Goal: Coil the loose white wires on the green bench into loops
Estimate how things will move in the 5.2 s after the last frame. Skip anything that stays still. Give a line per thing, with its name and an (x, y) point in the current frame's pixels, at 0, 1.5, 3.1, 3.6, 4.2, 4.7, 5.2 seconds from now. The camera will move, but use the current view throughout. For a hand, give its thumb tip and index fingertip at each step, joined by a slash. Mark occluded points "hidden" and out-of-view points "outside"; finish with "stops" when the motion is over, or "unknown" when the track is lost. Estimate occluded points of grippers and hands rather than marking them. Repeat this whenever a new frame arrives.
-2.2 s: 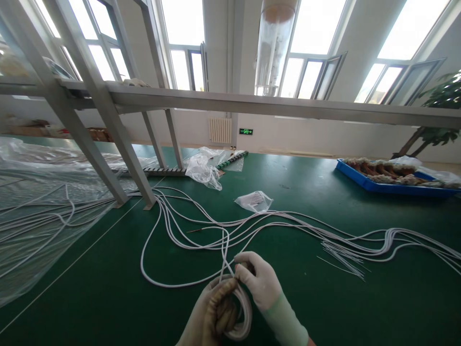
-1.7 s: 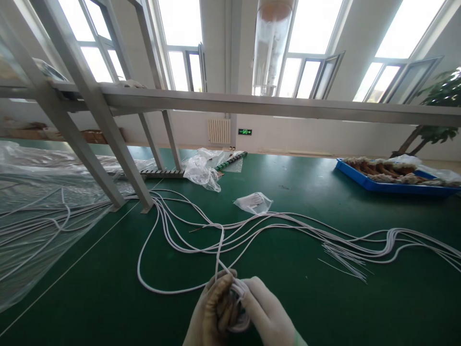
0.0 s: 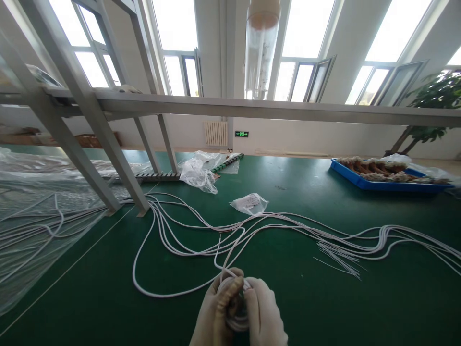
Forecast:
white wire coil: (236, 304) (243, 300) (247, 301) (247, 308) (242, 315) (236, 314) (239, 321)
white twist tie: hidden (322, 260) hidden hidden hidden (250, 286) (250, 304)
left hand: (238, 282)/(237, 274) (238, 288)/(233, 276) (246, 274)/(244, 276) unknown
right hand: (251, 283)/(241, 288) (331, 268)/(328, 264) (237, 307)/(243, 279) (254, 281)/(241, 271) (250, 290)/(233, 281) (268, 262)/(255, 268) (244, 306)/(245, 302)

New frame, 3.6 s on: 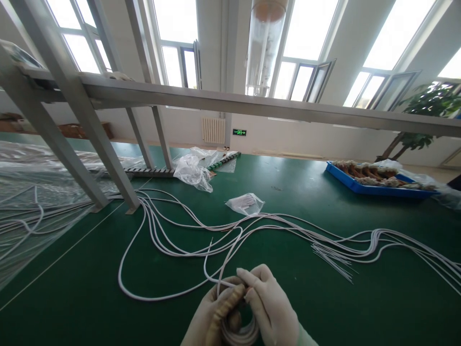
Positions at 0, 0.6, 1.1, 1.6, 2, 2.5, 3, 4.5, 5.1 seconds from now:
white wire coil: (240, 315) (234, 322) (228, 323) (231, 330) (231, 334) (231, 330) (234, 326) stops
white twist tie: hidden hidden (243, 292) (243, 311) (247, 317) (250, 319) (249, 323) (255, 309) (253, 306)
right hand: (248, 286)/(235, 275) (243, 295)/(225, 285) (263, 267)/(250, 272) (237, 313)/(238, 308) (244, 317)/(250, 317) (247, 327)/(258, 323) (248, 322)/(258, 329) (256, 311)/(252, 311) (258, 306)/(248, 299)

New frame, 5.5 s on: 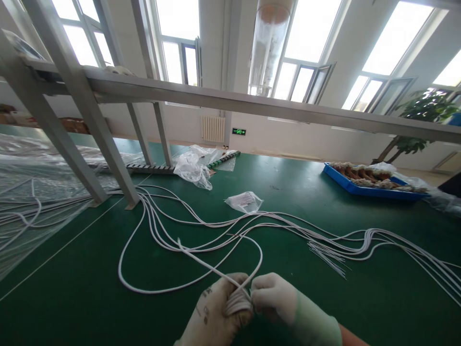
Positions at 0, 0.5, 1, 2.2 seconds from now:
white wire coil: (238, 308) (239, 318) (238, 309) (247, 286)
white twist tie: (253, 300) (254, 302) (251, 285) hidden
left hand: (247, 304)/(245, 279) (255, 299)/(247, 282) (247, 281)/(240, 273) (226, 278)/(232, 278)
right hand: (248, 301)/(256, 308) (254, 301)/(252, 306) (258, 278)/(253, 280) (252, 293)/(247, 284)

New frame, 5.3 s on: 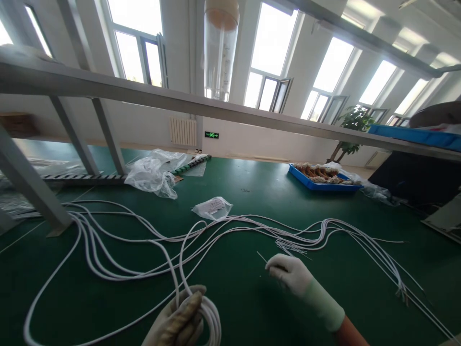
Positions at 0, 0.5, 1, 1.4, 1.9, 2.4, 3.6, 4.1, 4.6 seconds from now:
white wire coil: (202, 320) outside outside outside outside outside outside (191, 335) outside
white twist tie: (265, 259) (216, 317) outside (191, 340) (197, 323) (203, 307) (206, 332) (206, 318) hidden
left hand: (201, 295)/(199, 284) (184, 328)/(190, 311) (188, 329)/(190, 311) (191, 300)/(200, 304) (191, 301)/(195, 305) (196, 314)/(196, 308) (191, 327)/(202, 325) (205, 319)/(205, 319) (195, 314)/(199, 309)
right hand: (271, 273)/(265, 272) (223, 315)/(214, 322) outside/(195, 307) (199, 327)/(193, 293) (201, 305)/(191, 298) (219, 275)/(208, 282) (214, 344)/(217, 342) (210, 316)/(215, 326) (199, 320)/(202, 324)

